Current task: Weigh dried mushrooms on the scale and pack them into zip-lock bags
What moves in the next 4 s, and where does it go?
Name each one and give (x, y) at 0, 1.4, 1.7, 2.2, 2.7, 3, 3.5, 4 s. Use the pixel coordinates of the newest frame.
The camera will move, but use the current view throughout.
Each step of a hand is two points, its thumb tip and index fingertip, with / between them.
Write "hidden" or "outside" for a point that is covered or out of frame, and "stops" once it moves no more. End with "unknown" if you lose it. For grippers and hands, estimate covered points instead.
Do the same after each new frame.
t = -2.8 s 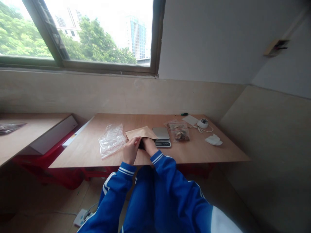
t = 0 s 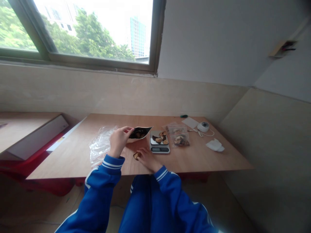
small bunch of dried mushrooms: hidden hidden hidden hidden hidden (139, 150) (152, 144) (155, 135)
left hand: (133, 129)/(131, 131) (130, 131)/(129, 133) (131, 132)/(129, 133) (133, 142)/(132, 141) (134, 145)/(134, 144) (133, 144)/(133, 143) (129, 141)/(128, 140) (126, 140)/(125, 139)
right hand: (139, 156)/(137, 153) (166, 144)/(163, 141) (168, 143)/(163, 140) (139, 150)/(133, 148) unknown

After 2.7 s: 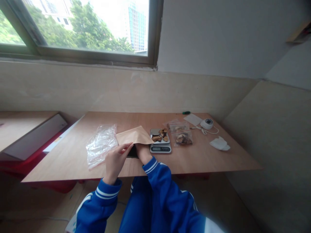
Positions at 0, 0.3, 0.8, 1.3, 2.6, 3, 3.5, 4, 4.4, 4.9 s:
brown kraft paper pouch: (135, 137) (135, 138) (133, 138) (131, 136) (131, 132) stops
clear zip-lock bag: hidden hidden hidden hidden hidden (141, 152) (147, 149) (138, 154) stops
small bunch of dried mushrooms: hidden (138, 151) (151, 145) (155, 133) hidden hidden hidden hidden hidden hidden
pale dried mushroom slice: hidden hidden hidden hidden hidden hidden (168, 138) (166, 138) (167, 140) (177, 148)
left hand: (131, 146)/(131, 144) (131, 146)/(130, 144) (126, 141)/(125, 140) (122, 140)/(122, 139) unknown

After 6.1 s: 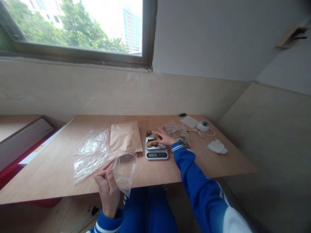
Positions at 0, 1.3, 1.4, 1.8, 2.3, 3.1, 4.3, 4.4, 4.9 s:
clear zip-lock bag: (125, 171) (140, 155) (140, 152) (140, 148) (137, 148) (138, 149) (135, 149) (135, 150) (139, 148)
brown dried mushroom piece: (149, 133) (149, 133) (149, 133) (149, 133) (149, 133) (149, 133) (149, 133) (150, 125) (149, 126)
dried mushroom slice: hidden (158, 131) (159, 128) (144, 142) hidden hidden hidden hidden hidden
left hand: (109, 169)/(109, 173) (128, 151)/(129, 153) (130, 147)/(131, 149) (136, 145)/(136, 146) (129, 146)/(129, 145) (127, 144)/(128, 145) (124, 145)/(126, 145) (124, 145)/(125, 144) (128, 141)/(129, 141)
right hand: (156, 142)/(152, 133) (160, 133)/(162, 134) (160, 131)/(160, 131) (145, 144)/(147, 145) (150, 136)/(145, 134) (151, 138)/(147, 135) (153, 131)/(152, 130) (152, 131)/(152, 130) (145, 126)/(142, 122)

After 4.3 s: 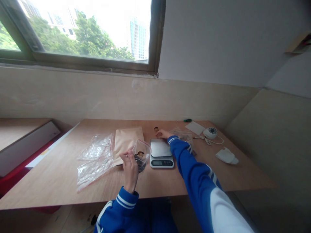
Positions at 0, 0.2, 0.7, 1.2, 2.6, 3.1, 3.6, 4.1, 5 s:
clear zip-lock bag: (141, 157) (141, 157) (144, 155) (144, 154) (152, 174) (159, 177) (157, 176) (149, 168) (146, 176)
left hand: (130, 151)/(131, 151) (130, 151)/(131, 150) (134, 148)/(135, 147) (134, 147)/(134, 148) (137, 159)/(139, 162) (138, 164)/(140, 164) (136, 168)/(138, 166) (143, 164)/(145, 162) (144, 162)/(145, 161)
right hand: (158, 137)/(157, 136) (157, 137)/(157, 136) (150, 132)/(147, 128) (152, 133)/(151, 131) (167, 165)/(158, 164) (179, 166)/(174, 163) (181, 167)/(176, 165) (154, 164)/(153, 157) (147, 164)/(147, 159)

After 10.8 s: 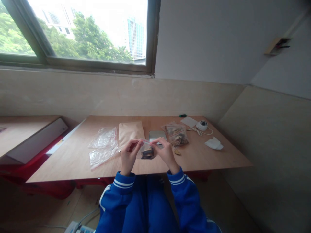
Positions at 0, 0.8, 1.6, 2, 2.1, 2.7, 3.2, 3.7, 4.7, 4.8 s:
left hand: (142, 143)/(141, 143) (142, 142)/(142, 145) (136, 142)/(137, 144) (140, 148)/(141, 147) (140, 147)/(141, 146) (140, 147)/(140, 147) (143, 145)/(143, 143) (146, 146)/(146, 145) (147, 148)/(147, 148) (148, 148)/(148, 148)
right hand: (150, 144)/(150, 144) (155, 143)/(155, 140) (159, 144)/(158, 144) (161, 143)/(160, 144) (161, 144)/(161, 145) (161, 145)/(161, 147) (157, 142)/(156, 143) (156, 145)/(155, 142) (154, 146)/(154, 145) (153, 146)/(153, 147)

